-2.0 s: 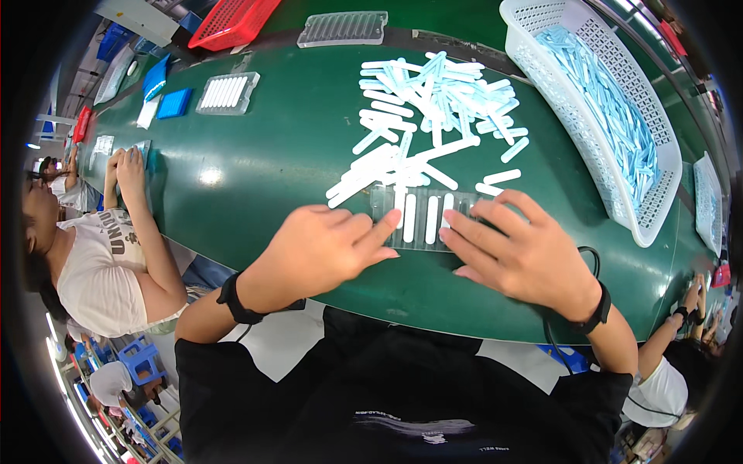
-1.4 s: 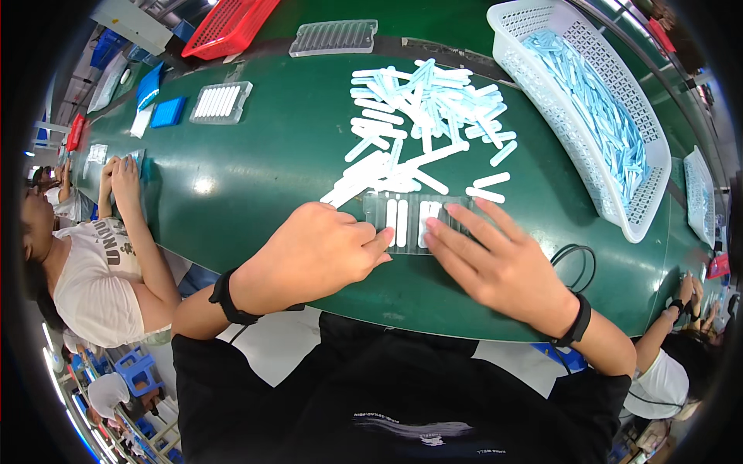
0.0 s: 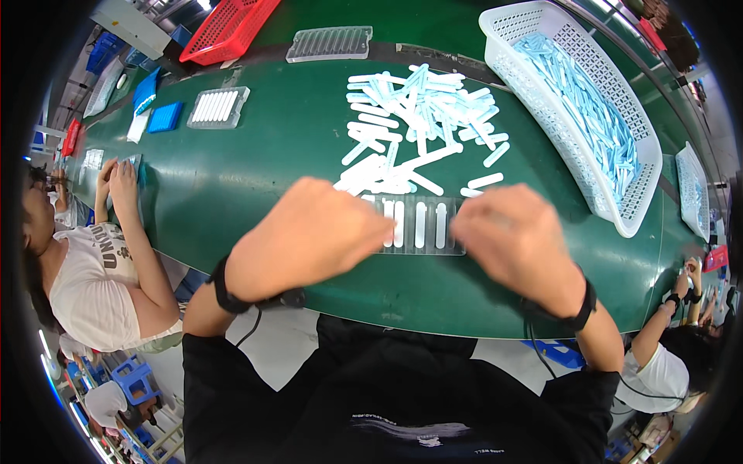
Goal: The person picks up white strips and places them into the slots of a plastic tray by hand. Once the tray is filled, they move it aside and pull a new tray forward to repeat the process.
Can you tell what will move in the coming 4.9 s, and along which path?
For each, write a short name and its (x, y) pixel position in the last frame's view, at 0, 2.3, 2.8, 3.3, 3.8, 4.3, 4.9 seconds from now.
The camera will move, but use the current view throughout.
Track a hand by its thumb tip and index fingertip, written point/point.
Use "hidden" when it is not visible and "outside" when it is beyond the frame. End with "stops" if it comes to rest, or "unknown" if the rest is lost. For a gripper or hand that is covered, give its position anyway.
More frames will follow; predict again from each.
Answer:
left hand: (378, 234)/(385, 218) (374, 231)/(345, 231) (373, 261)/(387, 219) (364, 255)/(372, 215) (368, 232)/(362, 209) (356, 157)/(343, 147) (357, 162)/(349, 154)
right hand: (473, 235)/(468, 227) (460, 253)/(460, 223) (472, 263)/(465, 235) (469, 250)/(474, 241) (484, 203)/(496, 202) (509, 170)/(514, 163) (502, 166)/(507, 160)

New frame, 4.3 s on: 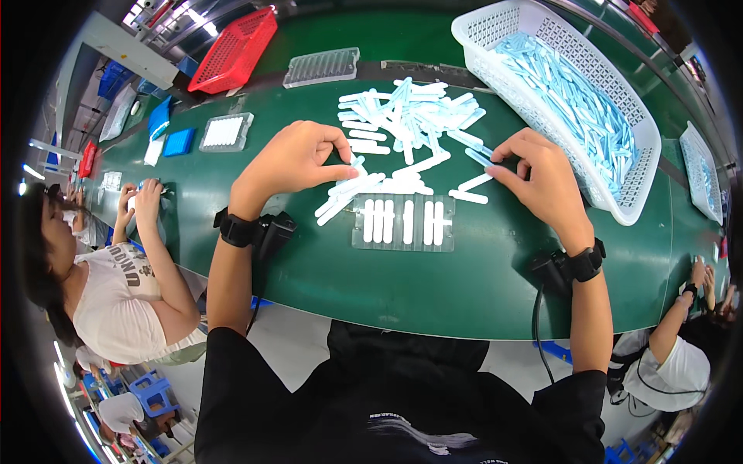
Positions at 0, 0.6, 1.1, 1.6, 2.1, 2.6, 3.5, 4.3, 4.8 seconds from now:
clear slotted plastic tray: (403, 222) (403, 222) (403, 222) (403, 222) (403, 222) (403, 222) (403, 222) (396, 225) (386, 219)
white strip: (354, 164) (361, 171) (365, 163) (366, 163) (366, 165) (370, 169) hidden (400, 225) hidden
white strip: (479, 158) (479, 161) (482, 167) (484, 177) (485, 182) (493, 186) (442, 206) (406, 224) hidden
left hand: (348, 171)/(337, 162) (350, 175)/(343, 168) (356, 171)/(344, 167) (353, 172)/(343, 168) (355, 172)/(344, 168) (359, 175)/(349, 171) (404, 235)/(366, 236) (366, 271)/(398, 247) (248, 185)/(230, 166)
right hand: (497, 169)/(501, 162) (489, 166)/(494, 159) (496, 174)/(501, 171) (496, 178)/(501, 176) (500, 179)/(501, 175) (507, 188)/(512, 187) (447, 219)/(450, 206) (439, 262)/(417, 230) (433, 247)/(415, 190)

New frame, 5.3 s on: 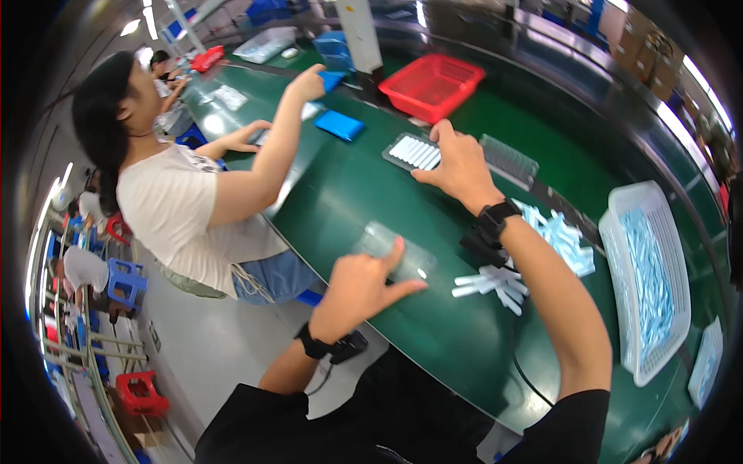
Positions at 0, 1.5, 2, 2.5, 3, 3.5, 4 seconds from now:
clear slotted plastic tray: (416, 154) (401, 145) stops
clear slotted plastic tray: (395, 254) (522, 340) stops
white strip: hidden hidden hidden (550, 242) (551, 252) (553, 246) (519, 333)
white strip: hidden hidden hidden (580, 266) (575, 270) (565, 304) (552, 340)
left hand: (423, 287)/(400, 244) (560, 268)/(562, 253) (555, 268)/(553, 260) (542, 252)/(550, 236) (543, 261)/(548, 249) (545, 255)/(553, 246) (495, 346)/(518, 348)
right hand: (422, 178)/(440, 140) (576, 282)/(581, 275) (581, 291)/(585, 290) (584, 274)/(574, 274) (582, 276)/(570, 274) (575, 278)/(570, 279) (549, 357)/(555, 346)

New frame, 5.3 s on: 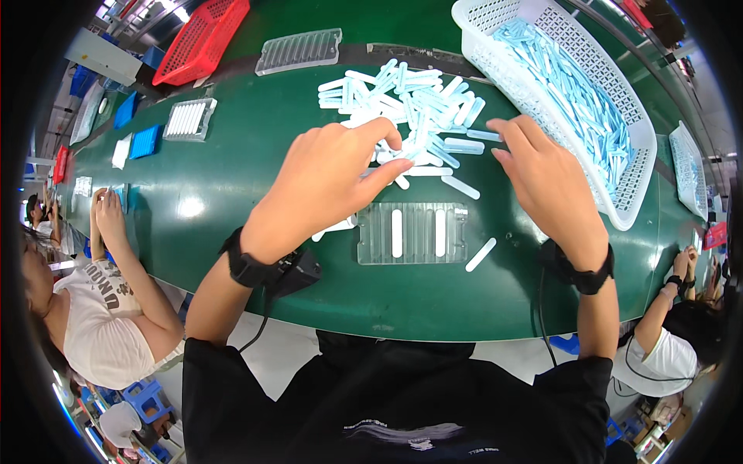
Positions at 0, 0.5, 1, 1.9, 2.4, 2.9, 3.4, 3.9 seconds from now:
clear slotted plastic tray: (412, 233) (412, 233) (412, 233) (412, 233) (412, 233) (394, 229) stops
white strip: hidden (411, 168) (405, 163) (406, 199) (419, 232) (399, 228) stops
white strip: (484, 136) (482, 144) (481, 148) (469, 202) (453, 227) (433, 229) stops
left hand: (402, 172)/(391, 154) (387, 180)/(379, 173) (390, 180)/(376, 177) (390, 204)/(395, 189) (405, 277)/(421, 230) (385, 266)/(394, 228) (411, 189)/(418, 150) (402, 173)/(395, 164)
right hand: (499, 164)/(494, 144) (498, 150)/(505, 145) (497, 153)/(497, 147) (476, 206)/(475, 200) (472, 263)/(464, 229) (463, 269)/(461, 261) (438, 176)/(434, 165) (454, 176)/(454, 169)

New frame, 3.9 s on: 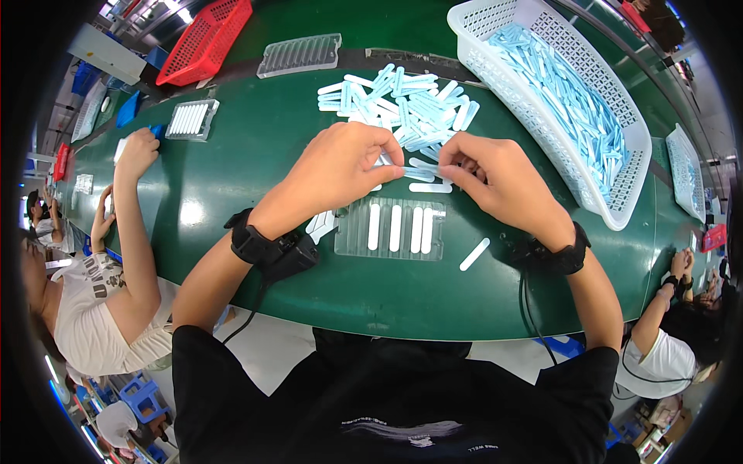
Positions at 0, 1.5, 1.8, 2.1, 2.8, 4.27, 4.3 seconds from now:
white strip: (387, 161) (364, 204) (367, 214) (363, 219) (358, 231) stops
white strip: (425, 166) (410, 229) (409, 243) (406, 218) (401, 231) stops
white strip: hidden hidden hidden hidden (331, 183) (375, 195) (372, 194)
white strip: hidden hidden hidden hidden (460, 152) (401, 156) (401, 156)
left hand: (398, 174)/(392, 166) (366, 232)/(365, 206) (350, 264)/(360, 229) (345, 269)/(357, 239) (342, 184)/(324, 169) (336, 200)/(360, 189) (339, 196)/(358, 186)
right hand: (449, 177)/(449, 170) (431, 265)/(428, 240) (442, 267)/(444, 262) (432, 253)/(432, 239) (471, 157)/(476, 151) (415, 145)/(389, 176) (416, 143)/(387, 173)

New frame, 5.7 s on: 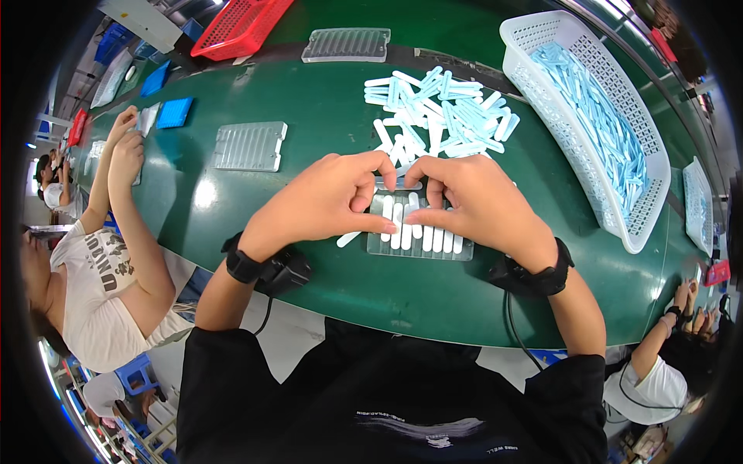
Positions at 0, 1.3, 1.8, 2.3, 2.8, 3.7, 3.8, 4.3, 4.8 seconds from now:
clear slotted plastic tray: (420, 229) (430, 203) (245, 114) (211, 113) (216, 115) stops
clear slotted plastic tray: (250, 146) (254, 161) (276, 254) (342, 265) (343, 241) (402, 250) (405, 244) (395, 247) (396, 248)
left hand: (391, 232)/(384, 203) (270, 191)/(246, 148) (302, 288)/(271, 246) (362, 303)/(339, 256) (380, 292)/(364, 256) (406, 285)/(403, 241) (406, 285)/(405, 243) (398, 289)/(399, 249) (359, 127)/(369, 98)
right hand: (419, 221)/(422, 206) (445, 240)/(439, 163) (251, 132)/(250, 81) (211, 112)/(225, 71) (352, 419)/(362, 379) (298, 415)/(296, 397) (292, 414)/(291, 397) (269, 412)/(267, 398) (250, 402)/(246, 389)

